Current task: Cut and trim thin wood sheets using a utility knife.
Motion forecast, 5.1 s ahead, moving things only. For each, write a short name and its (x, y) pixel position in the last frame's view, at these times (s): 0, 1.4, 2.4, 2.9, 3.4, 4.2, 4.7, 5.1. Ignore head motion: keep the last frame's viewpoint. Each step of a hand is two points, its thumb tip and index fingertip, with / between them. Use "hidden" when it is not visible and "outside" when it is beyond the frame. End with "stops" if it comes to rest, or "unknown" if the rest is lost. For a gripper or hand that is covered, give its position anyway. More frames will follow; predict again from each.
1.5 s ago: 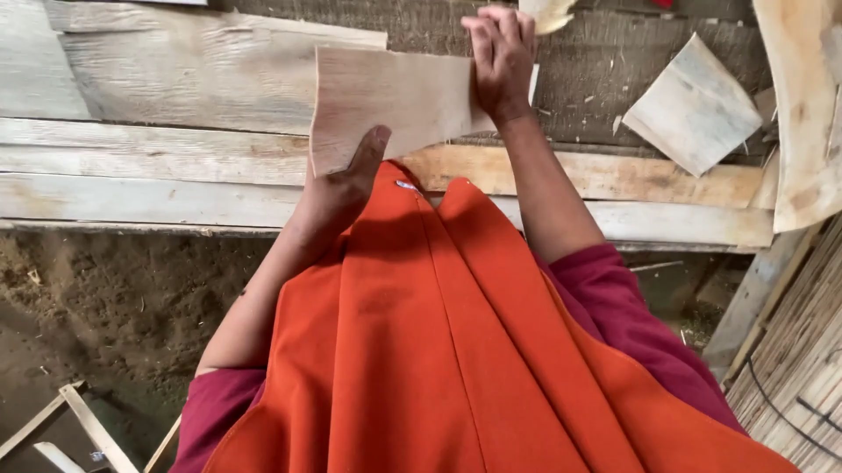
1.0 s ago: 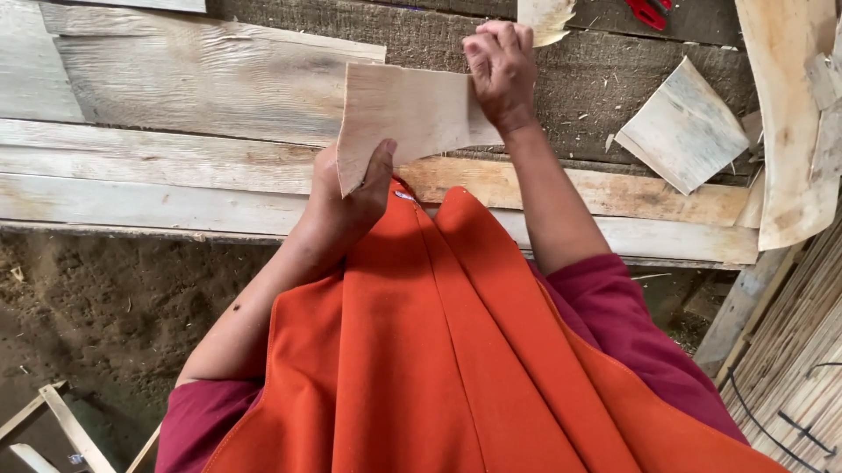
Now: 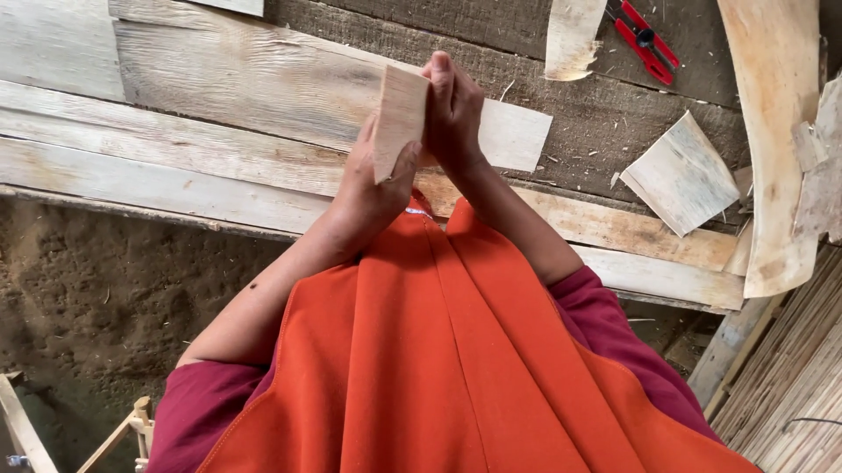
long pale wood veneer sheet: (414, 121) (477, 130) (417, 119) (438, 123) (460, 127) (426, 74) (452, 16) outside
left hand: (411, 143)/(413, 111) (439, 84)/(443, 37) (397, 111)/(427, 22) (431, 121)/(476, 74) (445, 123)/(491, 71) (343, 13)/outside (406, 108)/(413, 79) (303, 70)/(311, 53)
right hand: (442, 66)/(425, 93) (424, 89)/(413, 61) (449, 69)/(431, 55) (461, 79)/(455, 69) (492, 90)/(479, 87) (529, 77)/(515, 104) (484, 55)/(507, 57) (394, 67)/(475, 4)

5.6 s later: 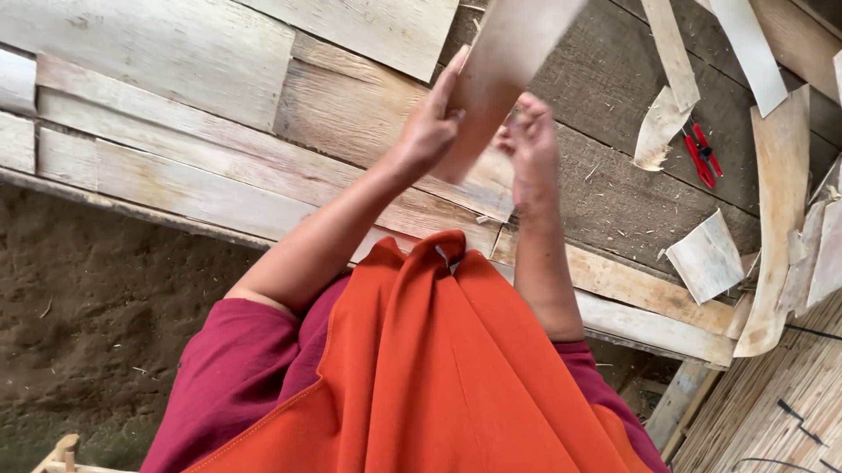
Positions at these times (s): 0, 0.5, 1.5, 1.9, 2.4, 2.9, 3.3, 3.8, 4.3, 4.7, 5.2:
long pale wood veneer sheet: (510, 53) outside outside outside outside outside outside (554, 83) (584, 153) (574, 119) (567, 122)
red utility knife: (701, 154) (701, 154) (701, 154) (701, 154) (701, 154) (701, 154) (701, 154) (701, 154) (701, 154) (704, 143) (742, 143)
left hand: (452, 117)/(469, 54) (399, 30)/outside outside outside outside outside outside (456, 77)/(459, 61) (598, 109)/(591, 101) (611, 204)/(618, 160) (593, 202)/(597, 158)
right hand: (511, 117)/(523, 108) (585, 41)/(573, 43) outside outside outside outside outside (669, 96)/(667, 81) (627, 177)/(627, 177) (714, 159)/(728, 138) (714, 153)/(743, 144)

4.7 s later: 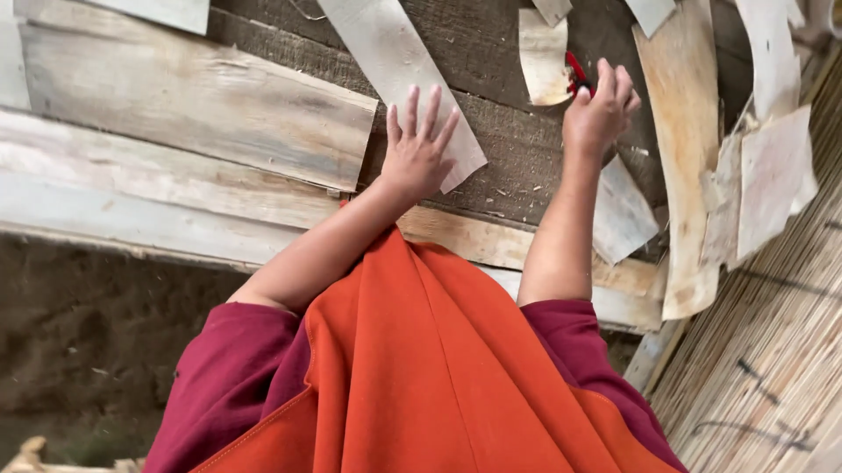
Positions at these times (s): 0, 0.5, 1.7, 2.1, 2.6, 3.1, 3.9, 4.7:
long pale wood veneer sheet: (392, 59) (395, 64) (425, 64) (430, 59) (396, 2) outside outside (417, 24)
red utility knife: (579, 76) (608, 70) (477, 92) (482, 59) outside outside outside (442, 18)
left hand: (458, 157)/(458, 105) (444, 157)/(440, 105) (404, 139)/(435, 84) (442, 67)/outside (441, 68)/outside (432, 67)/outside stops
right hand: (585, 93)/(594, 65) (573, 85)/(599, 70) (455, 109)/(471, 95) (471, 48)/(469, 50) outside outside outside (435, 20)/(442, 20)

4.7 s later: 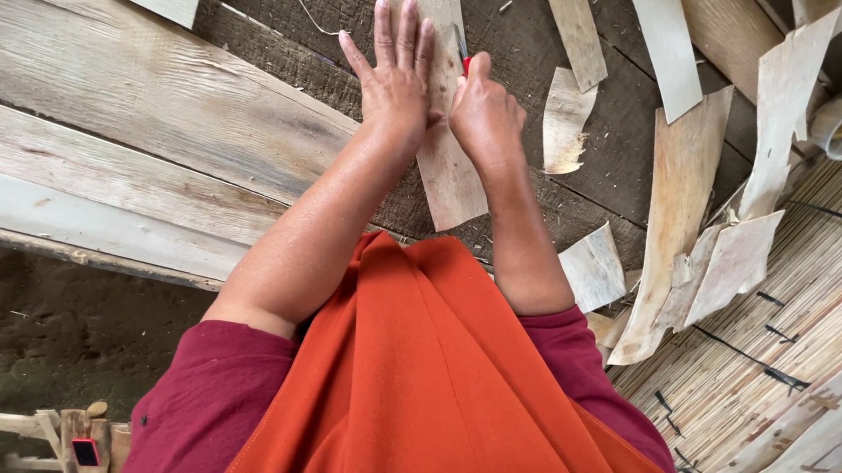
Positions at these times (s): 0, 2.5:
red utility knife: (467, 66) (478, 125)
right hand: (462, 79)/(469, 78) (474, 135)/(485, 131)

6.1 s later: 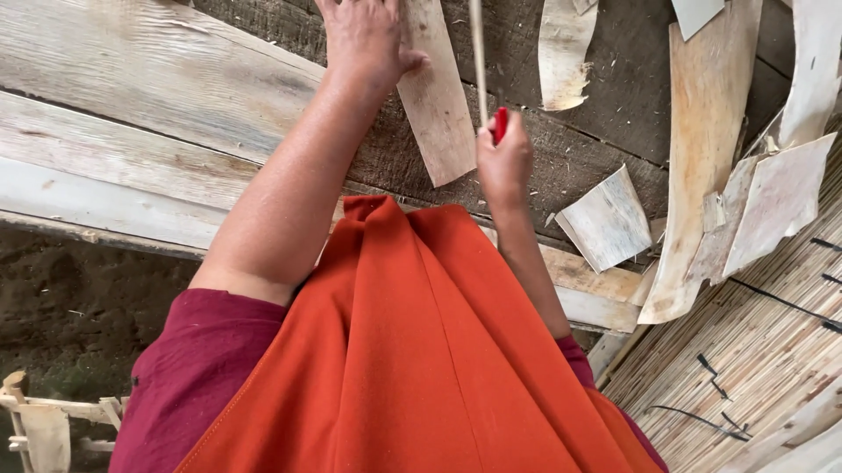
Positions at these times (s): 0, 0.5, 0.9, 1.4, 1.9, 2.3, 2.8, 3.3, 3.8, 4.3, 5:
long pale wood veneer sheet: (429, 53) (423, 46) (423, 43) (405, 22) (343, 62) outside outside outside outside outside outside
red utility knife: (500, 125) (451, 151) (439, 157) (450, 142) (439, 195) (413, 165) outside outside outside outside outside
thin narrow wood sliver: (479, 55) (537, 48) (536, 62) (552, 18) (560, 8) outside outside stops
left hand: (428, 62)/outside (410, 36)/(375, 8) (410, 43)/outside (378, 29)/outside (311, 37)/(298, 13) outside outside outside outside outside outside
right hand: (487, 131)/(492, 128) (430, 158)/(464, 118) (423, 167)/(462, 125) (426, 171)/(475, 107) (420, 191)/(448, 165) (393, 129)/(404, 127) outside outside outside outside outside

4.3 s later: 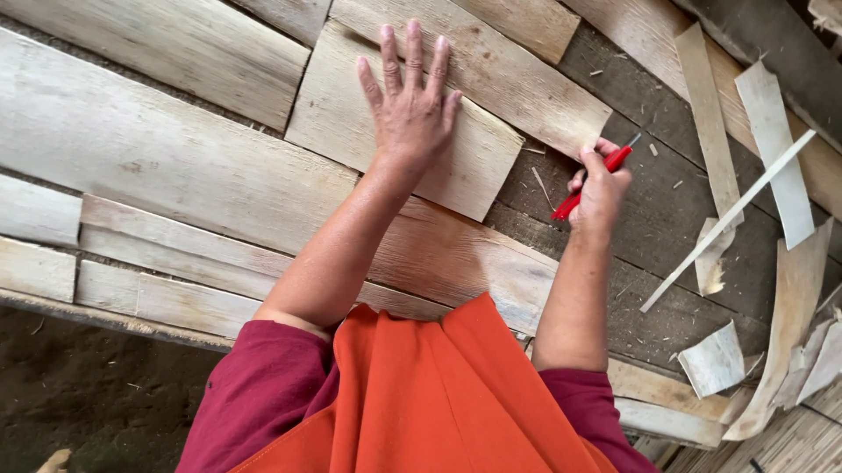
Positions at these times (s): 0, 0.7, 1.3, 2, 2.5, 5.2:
red utility knife: (595, 180) (604, 159) (604, 157) (606, 155) (607, 155) (599, 162)
left hand: (463, 89)/(445, 36) (464, 70)/(451, 20) (464, 70)/(454, 1) (462, 68)/(450, 7) (474, 70)/(448, 12) unknown

